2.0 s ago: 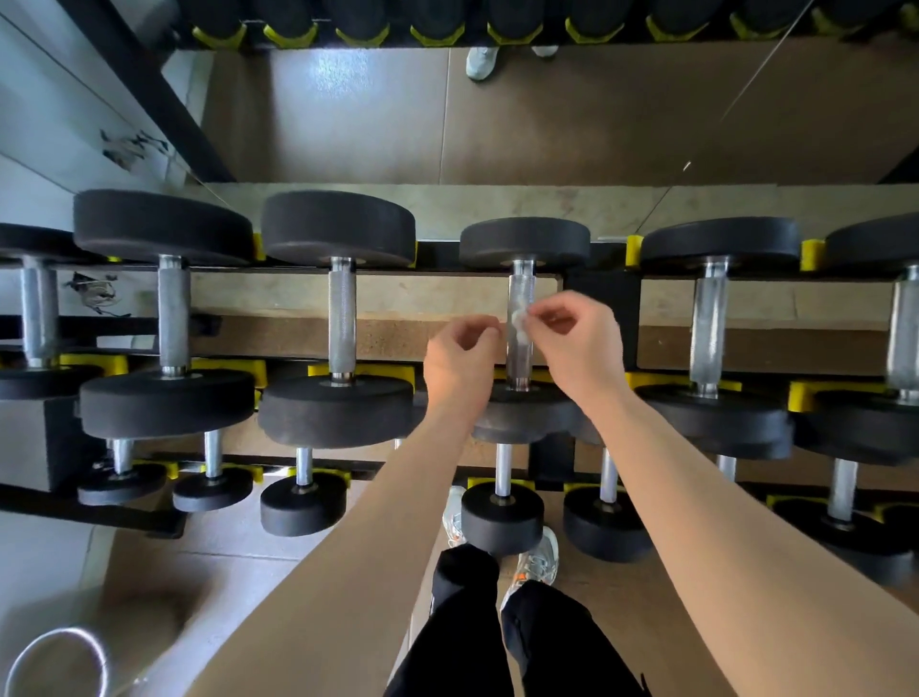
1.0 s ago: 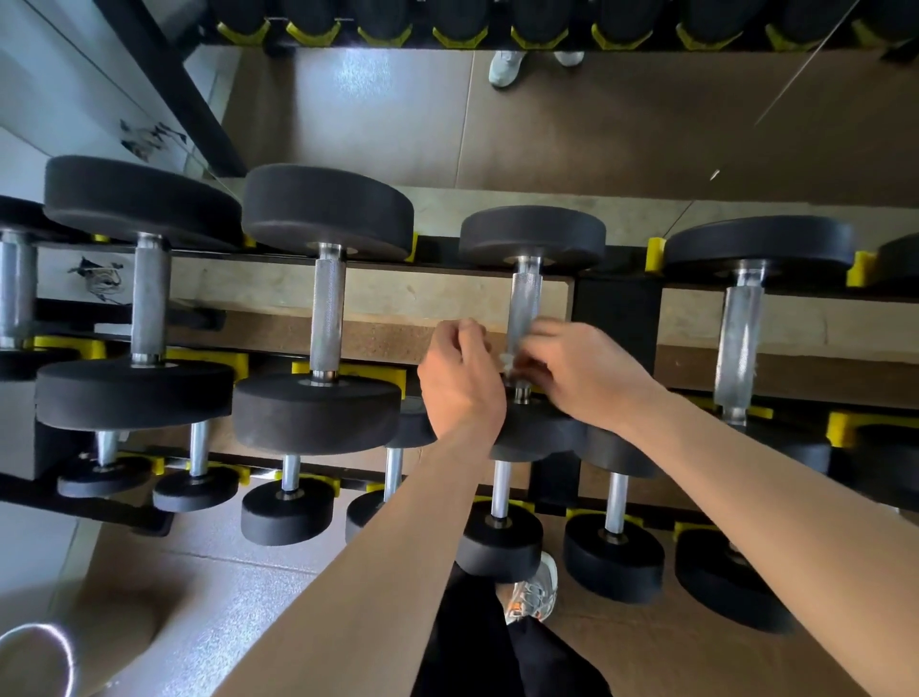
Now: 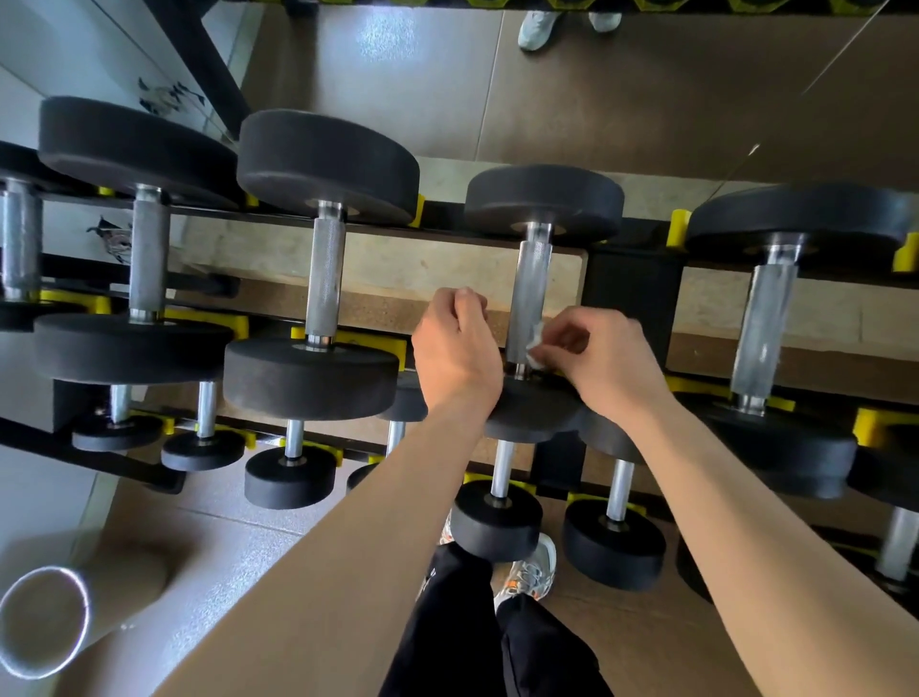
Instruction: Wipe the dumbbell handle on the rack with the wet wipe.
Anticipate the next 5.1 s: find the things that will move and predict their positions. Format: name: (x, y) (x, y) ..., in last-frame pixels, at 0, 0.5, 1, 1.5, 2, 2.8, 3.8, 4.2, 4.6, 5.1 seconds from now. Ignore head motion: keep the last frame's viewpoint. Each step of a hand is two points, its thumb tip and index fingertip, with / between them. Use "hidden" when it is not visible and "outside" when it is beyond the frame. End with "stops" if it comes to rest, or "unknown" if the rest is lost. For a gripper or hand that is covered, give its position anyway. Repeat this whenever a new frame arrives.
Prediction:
small white wet wipe: (534, 349) (553, 272) (551, 289) (552, 271) (556, 264) (522, 367) (522, 353) (510, 332) (533, 242) (545, 244)
left hand: (458, 293)/(487, 305) (460, 295)/(487, 303) (462, 293)/(489, 302) (462, 294)/(488, 302) (469, 293)/(494, 302) (462, 292)/(488, 303) (487, 303)/(500, 296) (510, 330)/(506, 319) (527, 247)/(525, 232) (527, 242)/(532, 230)
right hand: (530, 347)/(538, 343) (551, 271)/(549, 267) (554, 285)/(550, 280) (556, 263)/(555, 254) (560, 267)/(560, 252) (525, 361)/(532, 357) (523, 352)/(526, 347) (516, 330)/(517, 317) (585, 317)/(560, 324) (589, 326)/(560, 326)

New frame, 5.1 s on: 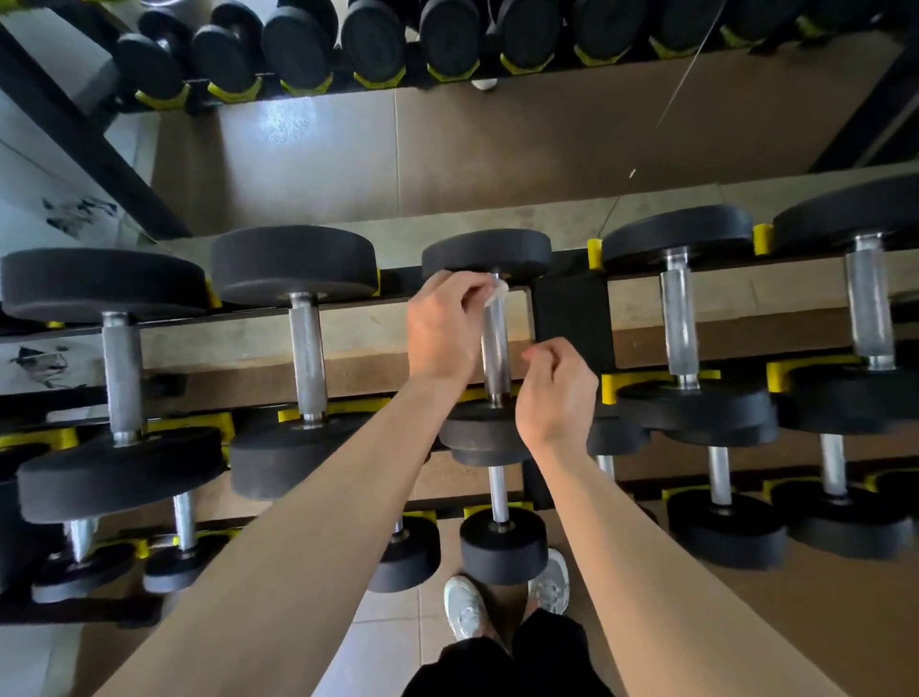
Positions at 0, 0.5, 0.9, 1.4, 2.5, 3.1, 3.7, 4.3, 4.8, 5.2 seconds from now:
small white wet wipe: (497, 292) (503, 304) (512, 304) (517, 355) (483, 293) (477, 328) (494, 343) (489, 303) (482, 305) (498, 384)
left hand: (482, 293)/(484, 282) (487, 305)/(492, 295) (501, 309)/(501, 302) (508, 348)/(510, 351) (473, 292)/(474, 286) (480, 335)/(477, 325) (487, 336)/(488, 331) (484, 298)/(487, 290) (475, 300)/(481, 294) (496, 379)/(493, 373)

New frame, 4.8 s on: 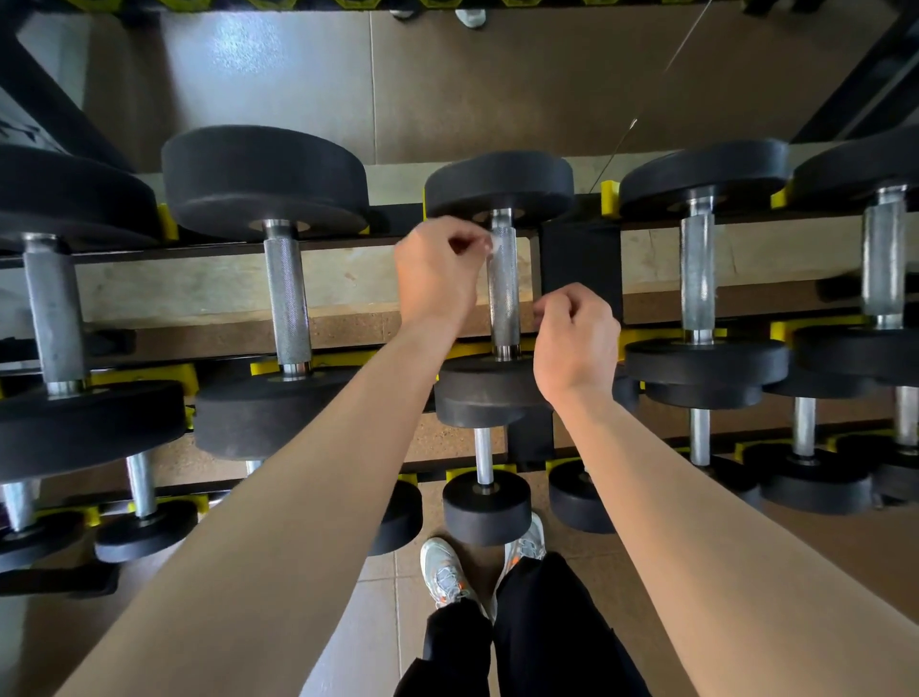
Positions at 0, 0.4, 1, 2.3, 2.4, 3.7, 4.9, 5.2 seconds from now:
small white wet wipe: (491, 244) (505, 335) (523, 291) (483, 336) (458, 348) (221, 333) (282, 320) (280, 305)
left hand: (483, 238)/(490, 232) (504, 329)/(499, 323) (520, 287)/(520, 276) (438, 320)/(435, 303) (420, 331)/(423, 307) (213, 328)/(211, 312) (273, 317)/(278, 314) (272, 303)/(274, 300)
right hand: (564, 295)/(538, 304) (559, 296)/(535, 309) (531, 280)/(525, 275) (489, 330)/(484, 327) (457, 339)/(453, 332) (314, 316)/(311, 320) (317, 320)/(298, 330) (318, 321)/(299, 331)

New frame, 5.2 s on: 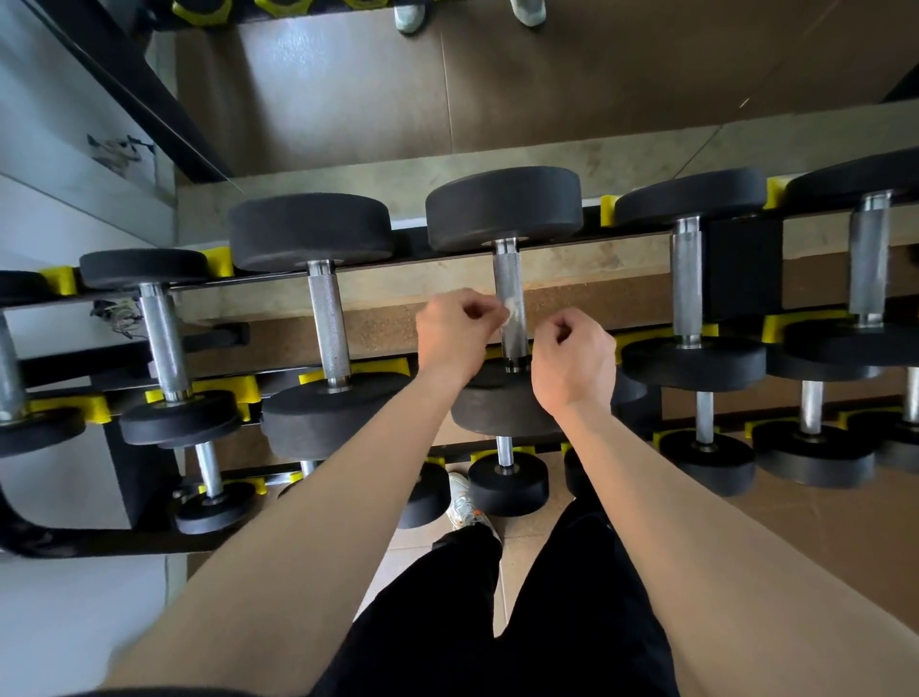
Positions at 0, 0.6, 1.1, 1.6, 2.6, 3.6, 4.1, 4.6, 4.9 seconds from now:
small white wet wipe: (508, 309) (519, 353) (520, 306) (518, 264) (515, 320) (507, 336) (499, 277) (509, 278) (515, 336)
left hand: (503, 307)/(502, 305) (511, 350)/(510, 349) (513, 303)/(506, 292) (470, 309)/(488, 315) (468, 307)/(490, 317) stops
right hand: (552, 322)/(536, 331) (553, 325)/(539, 337) (520, 292)/(521, 287) (521, 268)/(517, 263) (511, 315)/(515, 315) (510, 333)/(503, 331) (507, 272)/(505, 266) (518, 276)/(515, 274) (519, 341)/(523, 341)

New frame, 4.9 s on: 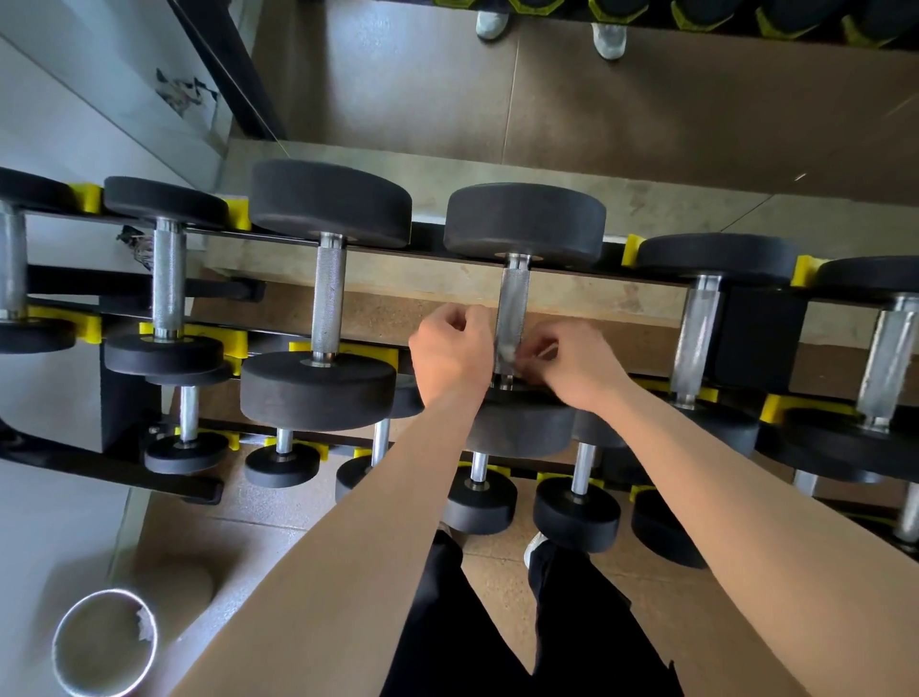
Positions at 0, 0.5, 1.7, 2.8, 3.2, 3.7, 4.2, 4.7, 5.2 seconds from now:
small white wet wipe: (508, 354) (509, 356) (502, 328) (503, 374) (420, 384) (250, 392) (231, 355) (303, 247) (327, 286)
left hand: (471, 315)/(485, 333) (469, 314)/(485, 331) (497, 326)/(499, 325) (504, 361)/(498, 368) (416, 380)/(411, 376) (250, 382)/(242, 380) (219, 344)/(221, 340) (294, 254)/(296, 251) (317, 279)/(320, 283)
right hand: (511, 359)/(516, 360) (515, 356)/(520, 357) (556, 357)/(538, 354) (555, 356)/(536, 368) (518, 352)/(524, 351) (383, 386)/(397, 377) (324, 331)/(335, 331) (334, 322)/(326, 332) (336, 325)/(329, 332)

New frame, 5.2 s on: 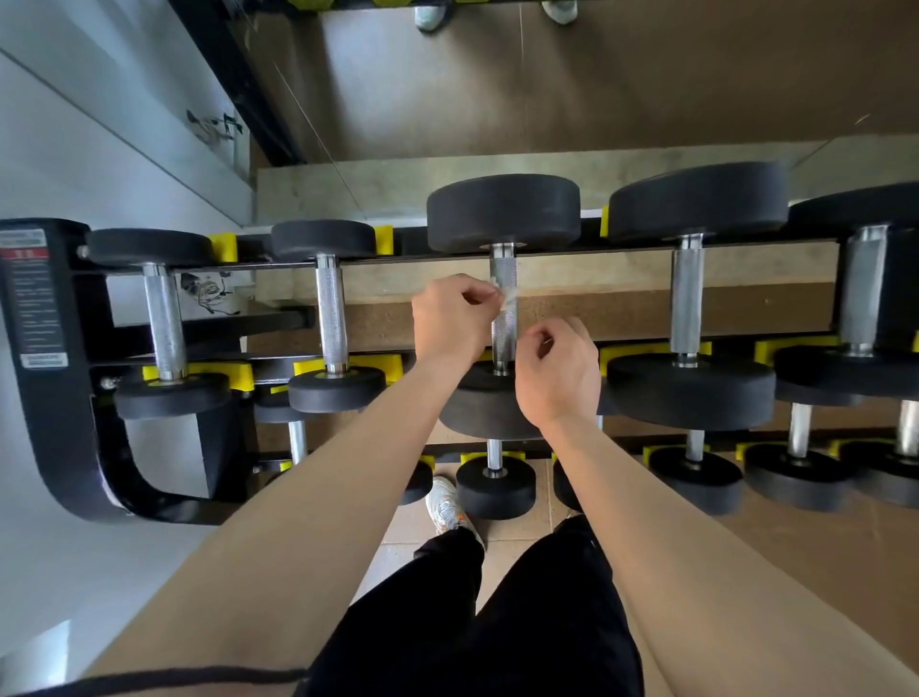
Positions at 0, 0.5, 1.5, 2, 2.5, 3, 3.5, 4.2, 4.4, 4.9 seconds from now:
small white wet wipe: (507, 296) (494, 321) (502, 360) (508, 319) (501, 281) (496, 295) (494, 324) (493, 339) (484, 312) (496, 334)
left hand: (497, 291)/(497, 294) (482, 314)/(487, 314) (495, 353)/(492, 357) (499, 329)/(496, 322) (458, 321)/(465, 312) (455, 323)/(467, 319) (455, 325)/(469, 322) (450, 328)/(469, 319) (452, 332)/(473, 316) (497, 334)/(496, 324)
right hand: (534, 332)/(524, 340) (539, 333)/(523, 342) (543, 335)/(525, 341) (508, 318)/(504, 313) (508, 287)/(505, 276) (501, 300)/(499, 294) (508, 332)/(501, 324) (498, 339)/(493, 336) (494, 313)/(491, 308) (497, 330)/(497, 321)

